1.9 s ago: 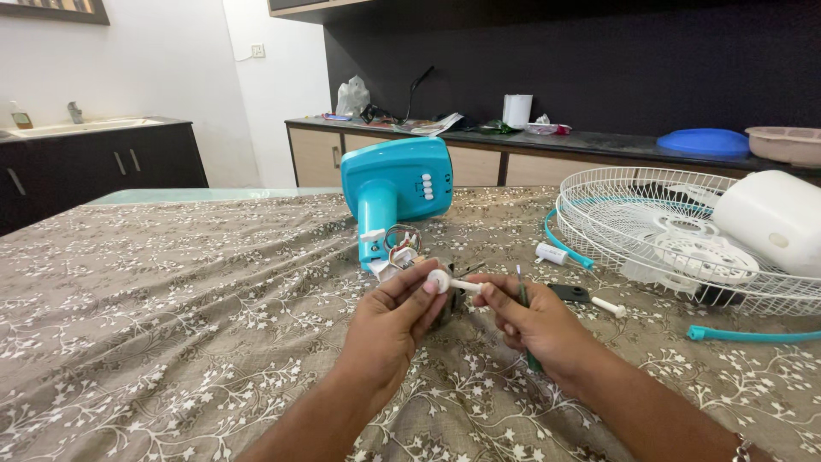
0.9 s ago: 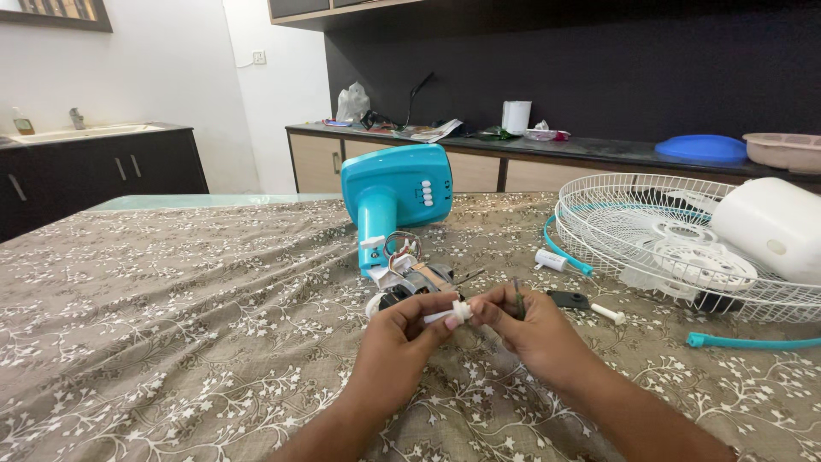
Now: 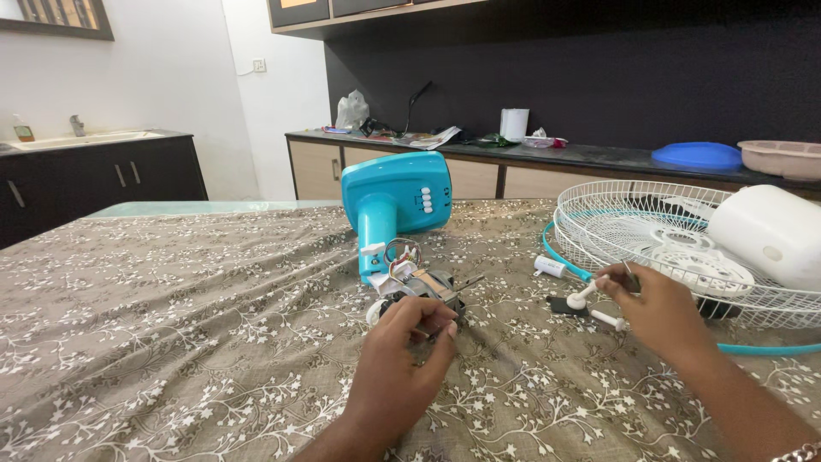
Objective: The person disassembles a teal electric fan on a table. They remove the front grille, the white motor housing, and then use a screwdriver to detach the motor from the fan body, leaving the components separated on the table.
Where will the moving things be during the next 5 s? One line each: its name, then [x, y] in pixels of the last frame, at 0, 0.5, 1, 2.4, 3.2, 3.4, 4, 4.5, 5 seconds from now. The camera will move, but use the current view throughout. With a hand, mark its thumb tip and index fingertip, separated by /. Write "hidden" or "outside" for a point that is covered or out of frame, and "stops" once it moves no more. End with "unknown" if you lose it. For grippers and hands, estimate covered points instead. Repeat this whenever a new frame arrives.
white plastic gear with shaft: [581, 296] [560, 300] stops
green screwdriver: [634, 280] [628, 292] [605, 283] [479, 242] [503, 244] [494, 261] [480, 350] [514, 276] [461, 216]
teal fan base and stand: [391, 201] [391, 201] [391, 201] [337, 207] [255, 230] [252, 260] [232, 276] [227, 269] [220, 269]
grey metal fan motor: [427, 290] [427, 290] [427, 290] [410, 279] [462, 256] [458, 260] [443, 323] [447, 331] [447, 331]
left hand: [450, 333]/[445, 318] [439, 322]/[429, 314] [344, 261]/[332, 255] [347, 225]/[358, 235] [330, 215]/[346, 222] [321, 227]/[342, 230] [320, 253]/[340, 256] [334, 250]/[355, 262] [338, 251]/[366, 250]
right hand: [601, 285]/[603, 280] [606, 313]/[608, 303] [575, 291]/[582, 290] [450, 236]/[441, 252] [477, 236]/[471, 221] [471, 254]/[465, 230] [456, 388]/[454, 356] [519, 248]/[514, 252] [468, 224]/[467, 219]

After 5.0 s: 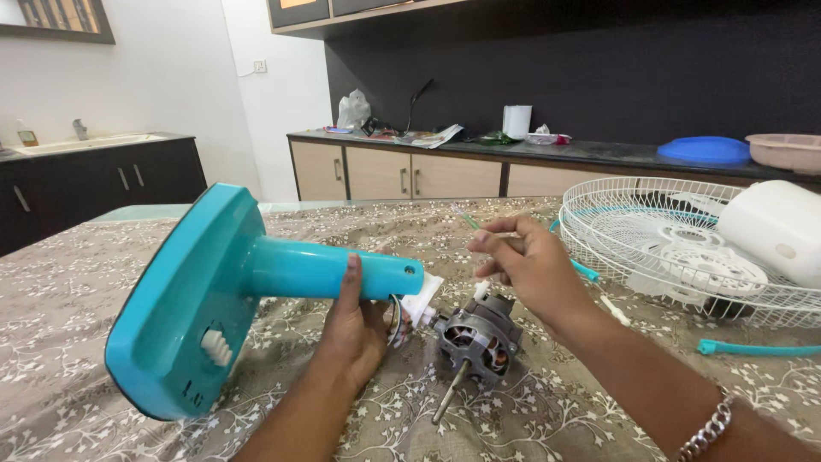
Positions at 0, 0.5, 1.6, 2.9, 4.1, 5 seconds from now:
green screwdriver: [477, 227] [463, 230] [449, 244] [427, 253] [414, 258] [412, 249]
teal fan base and stand: [231, 285] [232, 294] [259, 272] [247, 274] [242, 271] [238, 269]
left hand: [350, 263]/[377, 260] [386, 274]/[394, 269] [373, 270]/[384, 267] [373, 270]/[384, 261] [367, 272]/[379, 263] [359, 270]/[374, 263]
right hand: [485, 236]/[483, 230] [456, 229]/[455, 220] [441, 243]/[444, 241] [425, 230]/[410, 225] [423, 211]/[402, 214] [419, 237]/[402, 222]

